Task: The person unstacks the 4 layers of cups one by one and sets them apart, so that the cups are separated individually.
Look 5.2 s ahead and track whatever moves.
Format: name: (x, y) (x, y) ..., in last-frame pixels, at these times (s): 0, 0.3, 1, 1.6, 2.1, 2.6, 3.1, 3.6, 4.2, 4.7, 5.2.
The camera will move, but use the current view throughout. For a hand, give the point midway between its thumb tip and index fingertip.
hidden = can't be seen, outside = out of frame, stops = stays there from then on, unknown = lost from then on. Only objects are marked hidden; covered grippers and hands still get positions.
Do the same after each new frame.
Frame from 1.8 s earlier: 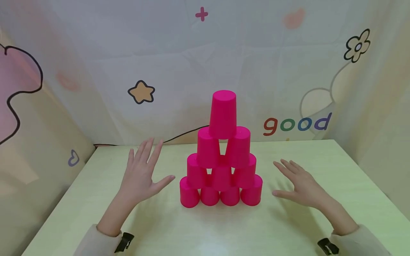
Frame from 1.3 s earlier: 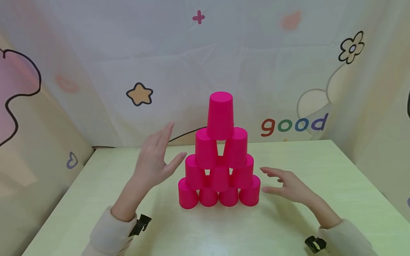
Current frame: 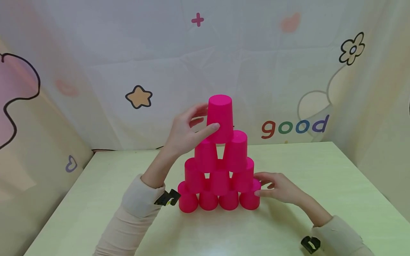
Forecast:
pink plastic cup: (220, 119) (220, 118) (216, 117) (185, 116) (161, 126) (150, 139) (149, 153) (149, 163) (149, 168) (148, 172) (147, 173)
left hand: (215, 116) (220, 117) (217, 116) (190, 116) (168, 125) (158, 136) (156, 148) (155, 158) (156, 162) (154, 166) (152, 158)

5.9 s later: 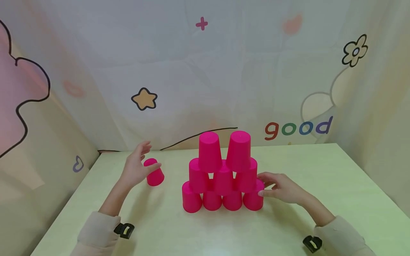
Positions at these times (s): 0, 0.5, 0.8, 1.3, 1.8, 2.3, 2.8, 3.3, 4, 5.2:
pink plastic cup: (210, 152) (210, 152) (210, 152) (210, 152) (210, 152) (210, 153) (207, 152) (192, 149) (169, 146) (130, 154)

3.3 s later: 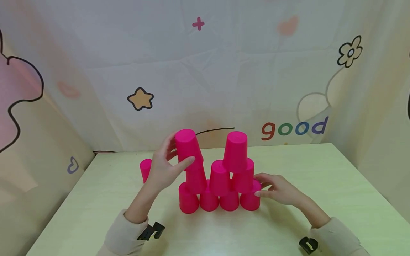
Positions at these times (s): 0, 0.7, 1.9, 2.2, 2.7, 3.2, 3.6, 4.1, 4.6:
pink plastic cup: (189, 149) (166, 146) (126, 155) (121, 158) (121, 164) (127, 171) (131, 174) (132, 177) (135, 177)
left hand: (192, 145) (170, 141) (132, 148) (128, 150) (128, 156) (132, 164) (136, 167) (137, 169) (134, 160)

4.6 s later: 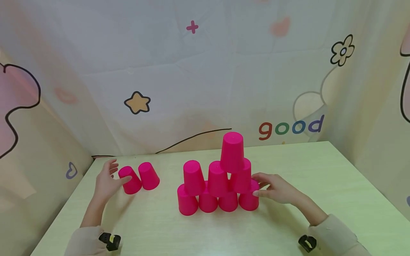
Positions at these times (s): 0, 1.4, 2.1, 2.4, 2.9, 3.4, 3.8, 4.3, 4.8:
pink plastic cup: (232, 152) (232, 152) (232, 152) (232, 152) (232, 152) (232, 152) (232, 152) (231, 153) (222, 153)
left hand: (132, 164) (164, 154) (189, 157) (200, 158) (218, 156) (228, 147) (233, 145) (232, 146) (224, 147)

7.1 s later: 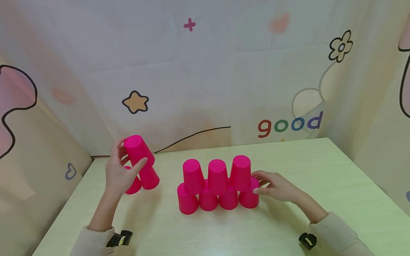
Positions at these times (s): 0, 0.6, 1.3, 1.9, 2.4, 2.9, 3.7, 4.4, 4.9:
pink plastic cup: (139, 153) (125, 154) (109, 162) (103, 167) (100, 173) (108, 180) (111, 185) stops
left hand: (144, 148) (130, 148) (115, 154) (108, 159) (107, 164) (116, 172) (118, 175) (128, 163) (147, 163)

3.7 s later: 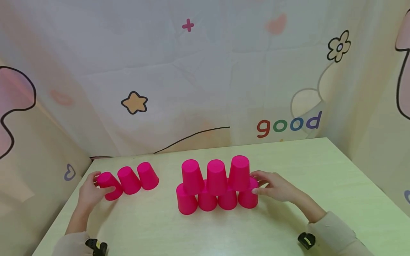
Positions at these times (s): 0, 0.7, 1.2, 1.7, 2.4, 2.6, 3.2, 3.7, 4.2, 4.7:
pink plastic cup: (193, 177) (193, 177) (193, 177) (193, 177) (193, 177) (193, 177) (182, 169) (165, 163) (161, 165) (164, 168)
left hand: (117, 176) (127, 164) (146, 163) (170, 167) (193, 165) (195, 167) (183, 160) (169, 155) (165, 156) (168, 160)

